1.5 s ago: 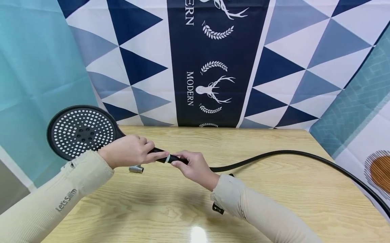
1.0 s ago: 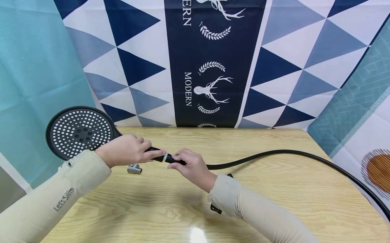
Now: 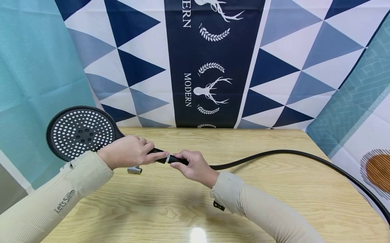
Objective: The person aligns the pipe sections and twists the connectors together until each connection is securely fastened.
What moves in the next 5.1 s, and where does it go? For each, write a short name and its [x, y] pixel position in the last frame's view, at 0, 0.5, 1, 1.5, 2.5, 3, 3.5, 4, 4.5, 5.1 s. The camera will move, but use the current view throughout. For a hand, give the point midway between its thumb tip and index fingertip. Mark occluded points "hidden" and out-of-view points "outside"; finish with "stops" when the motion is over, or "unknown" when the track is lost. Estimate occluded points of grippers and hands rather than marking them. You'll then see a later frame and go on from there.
right hand: [178, 163] [180, 161] [182, 165] [181, 162] [181, 154] [182, 154] [181, 152] [180, 153] [179, 153] [182, 155]

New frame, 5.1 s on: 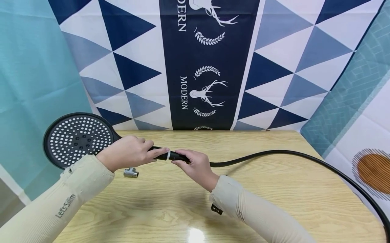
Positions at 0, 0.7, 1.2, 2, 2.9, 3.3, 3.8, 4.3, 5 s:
black handheld shower head: [88, 142] [87, 143] [87, 143] [91, 143] [98, 145] [98, 145] [97, 145] [97, 146] [101, 151]
right hand: [179, 157] [178, 158] [178, 159] [180, 159] [184, 162] [184, 162] [185, 161] [185, 160] [187, 164]

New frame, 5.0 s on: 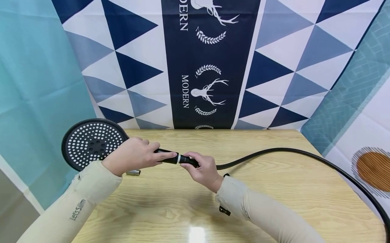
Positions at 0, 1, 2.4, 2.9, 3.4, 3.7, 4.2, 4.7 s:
right hand: [188, 161] [186, 160] [187, 152] [186, 154] [184, 154] [183, 153] [182, 155] [181, 157]

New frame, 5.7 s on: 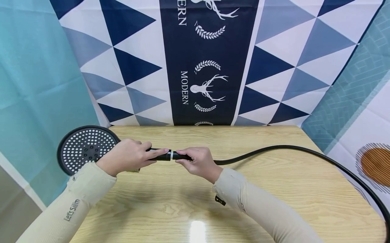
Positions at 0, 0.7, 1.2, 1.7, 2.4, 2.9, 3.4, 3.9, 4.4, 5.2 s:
black handheld shower head: [97, 151] [99, 150] [99, 150] [98, 150] [100, 149] [104, 148] [108, 139] [107, 139] stops
left hand: [167, 157] [169, 157] [167, 158] [166, 158] [168, 158] [170, 156] [173, 147] [171, 150] [172, 150] [174, 153]
right hand: [182, 158] [184, 159] [182, 159] [181, 158] [184, 160] [187, 161] [190, 156] [189, 156] stops

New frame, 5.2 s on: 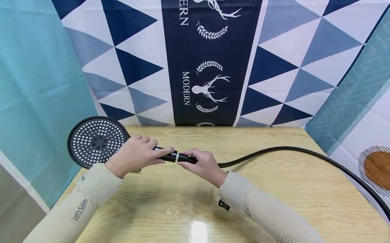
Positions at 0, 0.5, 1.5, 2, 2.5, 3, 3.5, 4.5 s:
black handheld shower head: [107, 144] [107, 144] [98, 146] [98, 147] [98, 147] [98, 147] [98, 146] [95, 146]
black shower hose: [296, 148] [295, 149] [292, 151] [292, 154] [295, 155] stops
right hand: [187, 160] [186, 161] [182, 161] [181, 161] [182, 160] [182, 162] [182, 161] [179, 158]

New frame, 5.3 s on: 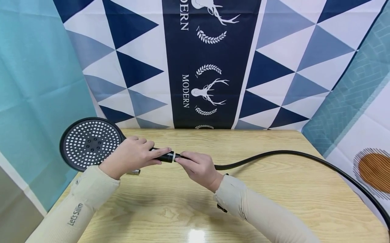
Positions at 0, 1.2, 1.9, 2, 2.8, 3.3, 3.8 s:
right hand: [182, 159] [182, 160] [181, 161] [182, 161] [183, 161] [187, 168] [186, 166]

